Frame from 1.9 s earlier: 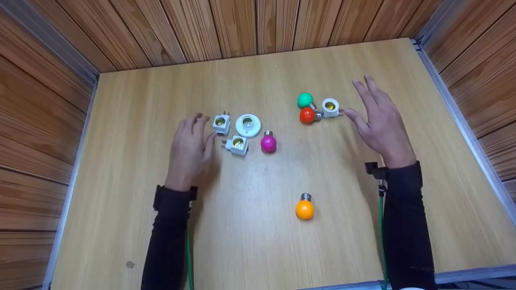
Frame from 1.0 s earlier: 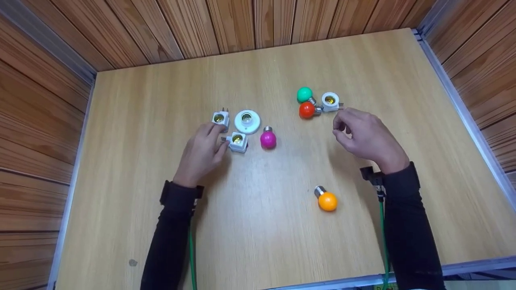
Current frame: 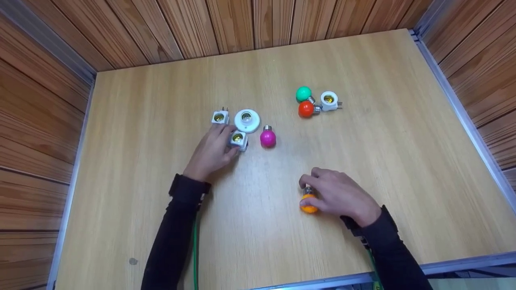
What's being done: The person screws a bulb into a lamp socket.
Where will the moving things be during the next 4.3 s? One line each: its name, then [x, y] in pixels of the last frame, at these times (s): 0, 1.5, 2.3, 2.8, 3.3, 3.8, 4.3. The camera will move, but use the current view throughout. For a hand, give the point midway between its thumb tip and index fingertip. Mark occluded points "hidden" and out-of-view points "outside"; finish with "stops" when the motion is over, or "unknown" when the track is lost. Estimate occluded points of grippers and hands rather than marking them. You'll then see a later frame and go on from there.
orange light bulb: [309, 203] [327, 168] [313, 119] [284, 119] [261, 122] [257, 117] [248, 118]
white plug-in lamp socket: [238, 140] [242, 133] [239, 128] [239, 128] [242, 134] [248, 134] [249, 132]
left hand: [242, 139] [246, 134] [242, 128] [242, 128] [249, 132] [252, 133] [253, 132]
right hand: [306, 198] [318, 171] [322, 123] [309, 124] [298, 129] [296, 129] [291, 135]

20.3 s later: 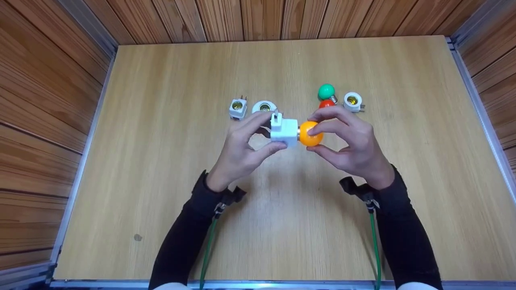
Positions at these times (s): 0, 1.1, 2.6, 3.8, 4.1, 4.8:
orange light bulb: [310, 134] [311, 126] [321, 163] [350, 180] stops
white plug-in lamp socket: [285, 130] [285, 126] [307, 165] [337, 181] stops
left hand: [287, 131] [285, 127] [312, 166] [340, 181] [340, 184] [301, 138]
right hand: [313, 140] [312, 128] [330, 110] [332, 107] [336, 106] [337, 102]

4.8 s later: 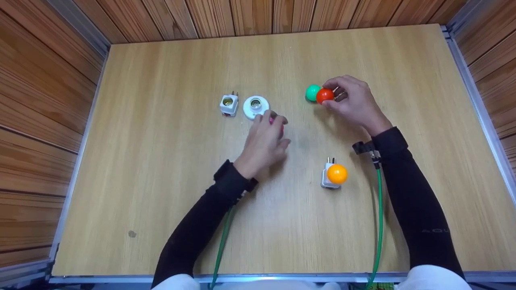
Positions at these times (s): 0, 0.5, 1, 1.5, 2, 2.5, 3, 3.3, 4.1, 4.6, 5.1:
red light bulb: [325, 96] [335, 91] [337, 91] [340, 90] [349, 85] [335, 96] [317, 114] [311, 117] [303, 124] stops
white lamp socket with red switch: [229, 104] [233, 102] [229, 103] [227, 101] [232, 91] [249, 106] [264, 123] [266, 122] [274, 128] stops
left hand: [292, 133] [243, 106] [232, 107] [229, 104] [236, 92] [253, 104] [271, 120] [271, 121] [277, 128] stops
right hand: [327, 95] [336, 89] [338, 89] [344, 87] [351, 84] [343, 97] [329, 117] [322, 121] [314, 130] stops

